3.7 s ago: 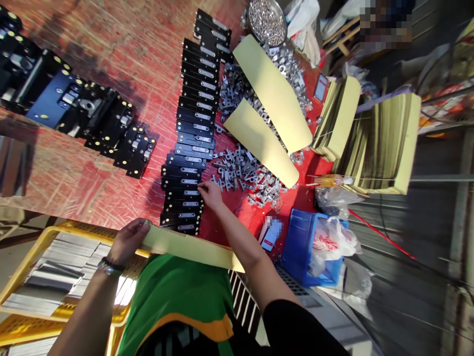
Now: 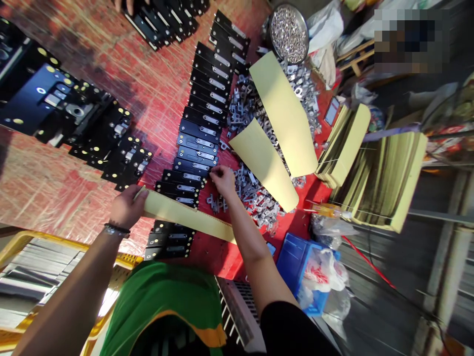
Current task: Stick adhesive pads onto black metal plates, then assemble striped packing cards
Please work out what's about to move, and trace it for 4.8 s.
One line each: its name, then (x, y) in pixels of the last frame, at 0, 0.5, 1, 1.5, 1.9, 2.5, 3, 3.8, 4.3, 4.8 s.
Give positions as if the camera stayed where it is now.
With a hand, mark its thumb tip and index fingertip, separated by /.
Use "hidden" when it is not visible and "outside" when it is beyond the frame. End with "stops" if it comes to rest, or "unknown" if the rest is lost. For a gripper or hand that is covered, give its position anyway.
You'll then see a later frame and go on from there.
yellow adhesive pad sheet: (189, 217) (190, 218) (191, 218) (195, 221) (198, 226) (196, 224) (197, 222) (194, 223) (196, 223) (205, 186)
left hand: (146, 192)/(144, 192) (148, 194)/(147, 195) (149, 195)/(148, 196) (148, 195)/(148, 197) (144, 199)/(146, 201) (145, 199)/(143, 201) (142, 197)/(141, 200) (138, 198)/(136, 200) (135, 187)/(135, 190) (158, 175)/(169, 160)
right hand: (211, 173)/(211, 171) (214, 171)/(213, 168) (213, 173)/(209, 168) (212, 173)/(209, 167) (213, 168)/(217, 162) (216, 162)/(221, 157) (219, 155)/(219, 153) (219, 153)/(217, 154) (201, 183)/(200, 178) (208, 199)/(196, 180)

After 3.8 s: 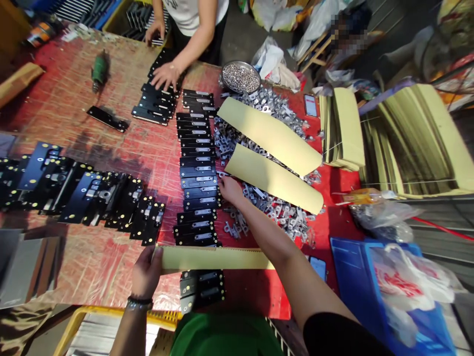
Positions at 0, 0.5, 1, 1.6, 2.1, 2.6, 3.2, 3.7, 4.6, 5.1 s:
yellow adhesive pad sheet: (216, 258) (216, 258) (209, 220) (190, 198) (184, 193) (175, 194) (181, 192) (179, 191) (162, 174) (156, 180)
left hand: (160, 248)/(160, 250) (154, 239)/(156, 242) (166, 225)/(174, 208) (186, 196)/(181, 194) (183, 192)/(177, 196) (175, 193)/(173, 197) (179, 190)/(177, 195) (178, 191)/(176, 195) (166, 176)/(162, 178) (159, 180)/(156, 185)
right hand: (219, 184)/(218, 185) (208, 217)/(207, 212) (216, 231)/(203, 216) (195, 190)/(199, 189) (202, 181)/(202, 183) (213, 167)/(213, 168) (210, 160)/(211, 158) (213, 156)/(211, 157) (190, 174)/(191, 176) (185, 184)/(184, 186)

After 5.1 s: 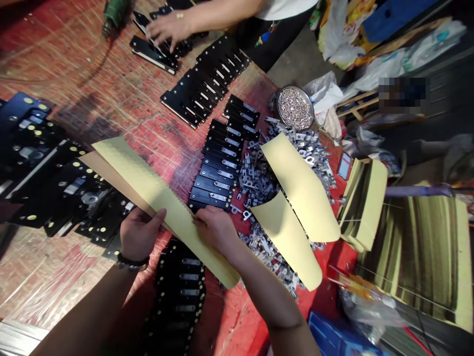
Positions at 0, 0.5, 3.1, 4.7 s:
yellow adhesive pad sheet: (163, 206) (128, 204) (135, 164) hidden
left hand: (167, 209)/(160, 209) (143, 225)/(138, 229) (158, 183)/(153, 182) unknown
right hand: (196, 222)/(194, 225) (198, 192)/(199, 193) (213, 140)/(212, 143) (245, 172)/(243, 173)

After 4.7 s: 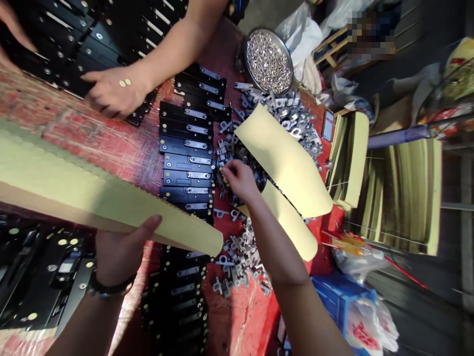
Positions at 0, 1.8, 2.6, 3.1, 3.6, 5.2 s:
right hand: (220, 170)/(218, 172) (213, 149)/(210, 151) (214, 146)/(211, 142) (212, 139)/(211, 133) (176, 193)/(180, 189) (210, 113)/(207, 111)

